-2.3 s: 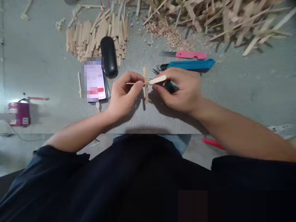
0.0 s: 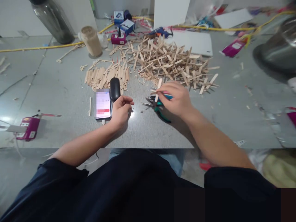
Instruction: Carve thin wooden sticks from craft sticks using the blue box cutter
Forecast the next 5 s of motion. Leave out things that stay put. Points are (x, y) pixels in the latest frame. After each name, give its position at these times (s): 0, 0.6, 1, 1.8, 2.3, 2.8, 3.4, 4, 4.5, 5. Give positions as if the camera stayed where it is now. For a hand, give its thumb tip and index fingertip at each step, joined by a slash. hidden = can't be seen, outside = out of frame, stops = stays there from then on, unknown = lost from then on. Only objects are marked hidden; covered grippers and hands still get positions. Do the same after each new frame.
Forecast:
wooden craft stick cross assembly: (158, 91) (176, 54) hidden hidden hidden hidden hidden hidden hidden hidden
left hand: (130, 107)/(131, 102) (131, 107)/(131, 103) (133, 107)/(132, 103) (133, 107)/(132, 104) (136, 109)/(138, 106) (137, 111)/(139, 108) (137, 109)/(139, 107) (139, 110)/(140, 108) (139, 110)/(141, 108) (133, 108)/(133, 108)
right hand: (157, 92)/(153, 94) (171, 50)/(174, 55) (176, 56)/(179, 48) (161, 64)/(172, 41) (124, 74)/(126, 75) (134, 66)/(136, 63) (133, 55)/(141, 56) unknown

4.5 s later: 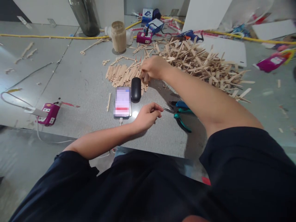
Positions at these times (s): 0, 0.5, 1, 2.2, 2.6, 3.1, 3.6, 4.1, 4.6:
wooden craft stick: hidden (156, 118) (151, 118) (167, 128) (175, 117) (162, 110) (156, 105) (158, 114) (162, 120)
teal-handled pliers: (178, 115) (178, 115) (178, 115) (183, 104) (206, 94) (205, 110) (199, 120) (207, 119) (207, 119)
blue box cutter: (181, 105) (181, 105) (181, 105) (181, 105) (181, 105) (181, 105) (181, 105) (190, 102) (203, 90)
left hand: (159, 114)/(162, 112) (159, 111)/(158, 111) (161, 106)/(156, 106) (162, 123)/(162, 126) (167, 117)/(164, 118) (156, 105)/(155, 106) (149, 103)/(148, 104) (149, 117)/(147, 117) (152, 132)/(157, 121)
right hand: (145, 71)/(141, 74) (155, 117)/(157, 121) (158, 118)/(157, 122) (192, 105)/(185, 102) (212, 96)/(204, 93) (205, 108)/(202, 108) (205, 119)/(202, 117) (191, 101)/(188, 100) (177, 111)/(170, 101)

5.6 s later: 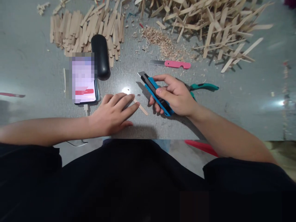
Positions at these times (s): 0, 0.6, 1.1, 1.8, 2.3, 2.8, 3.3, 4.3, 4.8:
blue box cutter: (156, 94) (151, 97) (156, 103) (158, 112) (192, 162) (201, 157) hidden hidden hidden
left hand: (131, 120)/(133, 107) (131, 133)/(139, 110) (131, 142)/(144, 113) (127, 141)/(139, 131) (104, 156)/(93, 155) (122, 146)/(126, 130) (68, 151)/(83, 149) (135, 135)/(143, 108) (135, 139)/(146, 109)
right hand: (151, 93)/(150, 81) (150, 98)/(147, 93) (146, 124)/(155, 103) (148, 116)/(151, 94) (149, 114)/(151, 98) (148, 109)/(152, 95) (179, 81)/(171, 73) unknown

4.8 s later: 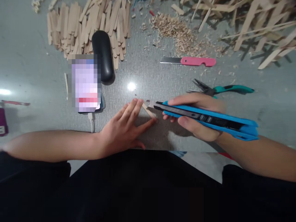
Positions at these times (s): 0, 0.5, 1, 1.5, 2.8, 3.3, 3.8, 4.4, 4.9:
blue box cutter: hidden (206, 123) (195, 127) (192, 128) (188, 131) (185, 130) stops

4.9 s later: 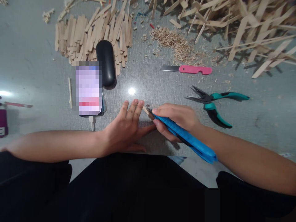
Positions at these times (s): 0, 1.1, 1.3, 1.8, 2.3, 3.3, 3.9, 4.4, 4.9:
blue box cutter: (184, 136) (182, 141) (180, 141) (180, 142) (181, 143) (185, 149) (186, 147) (183, 148) (177, 146)
left hand: (140, 147)/(156, 118) (140, 153)/(156, 117) (139, 155)/(155, 116) (139, 157)/(157, 115) (139, 156)/(157, 116) (139, 156)/(161, 116) (139, 155)/(159, 117) (142, 153)/(159, 117) (144, 154)/(157, 117)
right hand: (155, 120)/(150, 116) (154, 121)/(153, 122) (156, 120)/(152, 122) (156, 121)/(153, 123) (158, 122)/(153, 122) (161, 127)/(158, 124) (160, 125)/(158, 126) (159, 129)/(159, 130) (156, 125)/(153, 125)

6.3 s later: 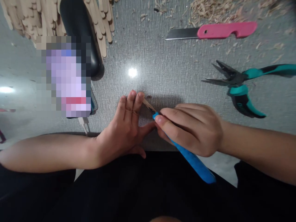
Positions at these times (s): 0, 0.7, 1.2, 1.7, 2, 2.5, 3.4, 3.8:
wooden craft stick: (148, 105) (149, 105) (148, 106) (149, 106) (149, 105) (153, 115) (151, 110) (154, 107)
blue box cutter: (185, 151) (188, 152) (191, 154) (193, 156) (197, 153) (206, 153) (227, 152) (220, 145)
left hand: (146, 152)/(159, 109) (148, 148)/(162, 109) (148, 150)/(163, 110) (148, 150)/(163, 111) (146, 148)/(164, 112) (150, 137)/(144, 112) (150, 134)/(145, 107) (153, 139)/(145, 122)
right hand: (160, 122)/(157, 126) (161, 123)/(159, 128) (164, 125)/(161, 128) (165, 124)/(164, 131) (164, 121)/(164, 128) unknown

